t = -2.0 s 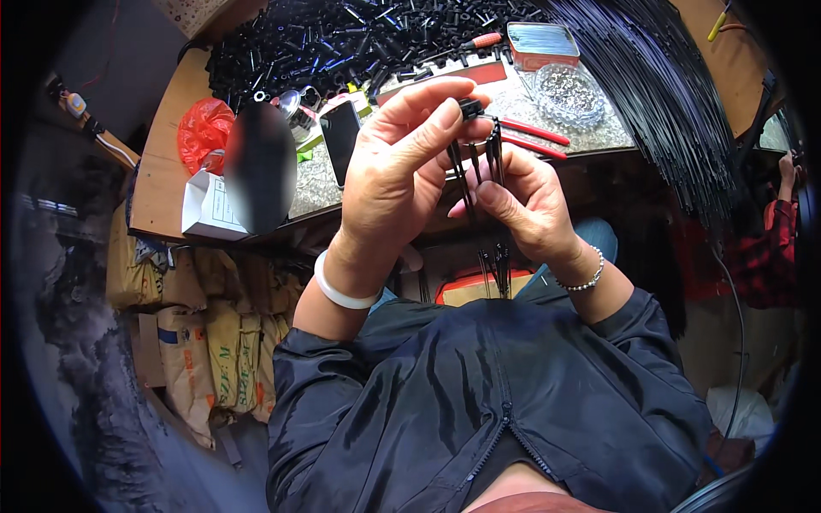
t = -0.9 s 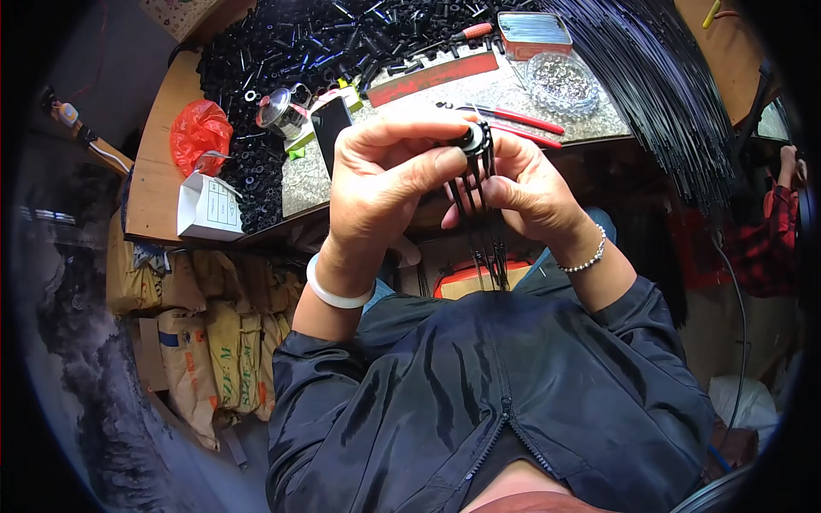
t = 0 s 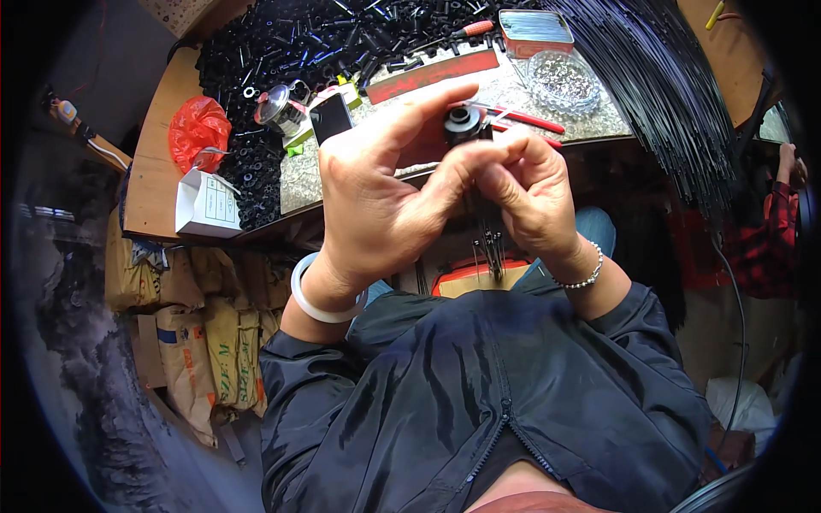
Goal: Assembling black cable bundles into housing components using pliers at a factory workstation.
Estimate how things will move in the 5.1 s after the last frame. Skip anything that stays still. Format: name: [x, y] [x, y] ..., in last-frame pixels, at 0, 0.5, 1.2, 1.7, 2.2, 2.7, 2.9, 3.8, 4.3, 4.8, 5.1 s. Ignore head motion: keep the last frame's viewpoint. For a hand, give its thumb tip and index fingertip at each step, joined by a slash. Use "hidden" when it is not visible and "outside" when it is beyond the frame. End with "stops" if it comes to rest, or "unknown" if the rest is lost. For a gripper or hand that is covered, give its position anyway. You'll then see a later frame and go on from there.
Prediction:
black rod bundle with round plastic hub: [470, 136] [463, 176] [420, 168] [370, 187] [377, 168] [386, 153] [390, 155] [412, 175] [421, 176] [392, 175] [399, 185]
red-handled pliers: [516, 121] [516, 121] [516, 121] [516, 121] [490, 101] [489, 154] [488, 153] [495, 189] [490, 202] [506, 148] [548, 71]
left hand: [471, 150]/[472, 94] [480, 151]/[465, 64] [472, 140]/[486, 133] [398, 149]/[410, 124] [399, 134]/[412, 115] [403, 122]/[416, 105] [409, 124]/[421, 108] [440, 140]/[460, 130] [447, 141]/[467, 131] [423, 138]/[439, 126] [427, 147]/[446, 130]
right hand: [487, 174]/[488, 157] [478, 174]/[444, 209] [435, 206]/[423, 178] [465, 185]/[473, 172] [515, 140]/[522, 130] [544, 188]/[537, 157] [545, 190]/[554, 164] [540, 234]/[523, 187] [531, 239]/[499, 189] [525, 174]/[539, 175] [568, 82]/[574, 76]

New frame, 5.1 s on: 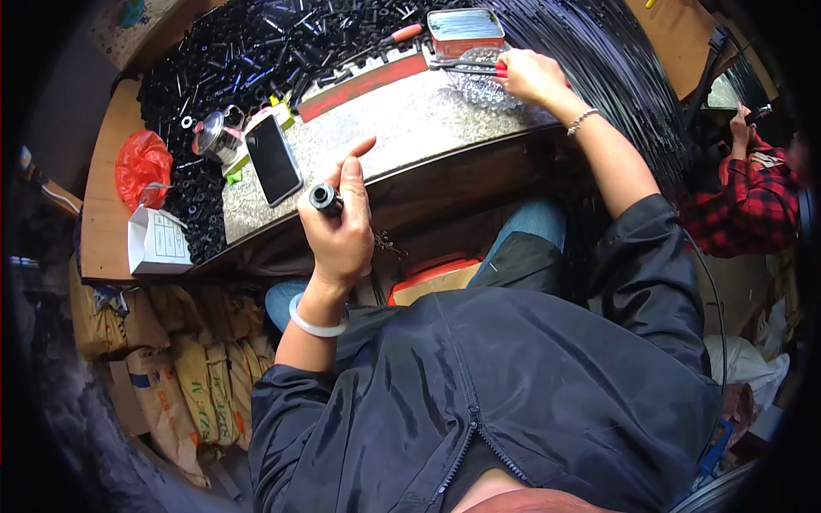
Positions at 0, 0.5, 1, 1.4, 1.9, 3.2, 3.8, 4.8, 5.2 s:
black rod bundle with round plastic hub: [328, 204] [340, 204] [351, 196] [373, 189] [372, 199] [321, 179] [319, 163] [351, 159] [173, 294]
red-handled pliers: [477, 68] [467, 72] [476, 60] [444, 232] [412, 281] [400, 178] [396, 161] [443, 125] [443, 125]
left hand: [352, 162]/[370, 142] [362, 165]/[377, 149] [366, 160]/[382, 143] [387, 159]/[400, 145] [390, 164]/[402, 146] [323, 143]/[345, 125] [324, 131]/[350, 120] [410, 237]/[406, 228] [201, 303]/[176, 295]
right hand: [499, 77]/[505, 70] [499, 73]/[498, 71] [502, 68]/[503, 58] [427, 163]/[427, 152] [380, 214]/[380, 190] [445, 209]/[450, 199] [428, 186]/[435, 175] [493, 445]/[472, 483] [450, 345]/[449, 322]

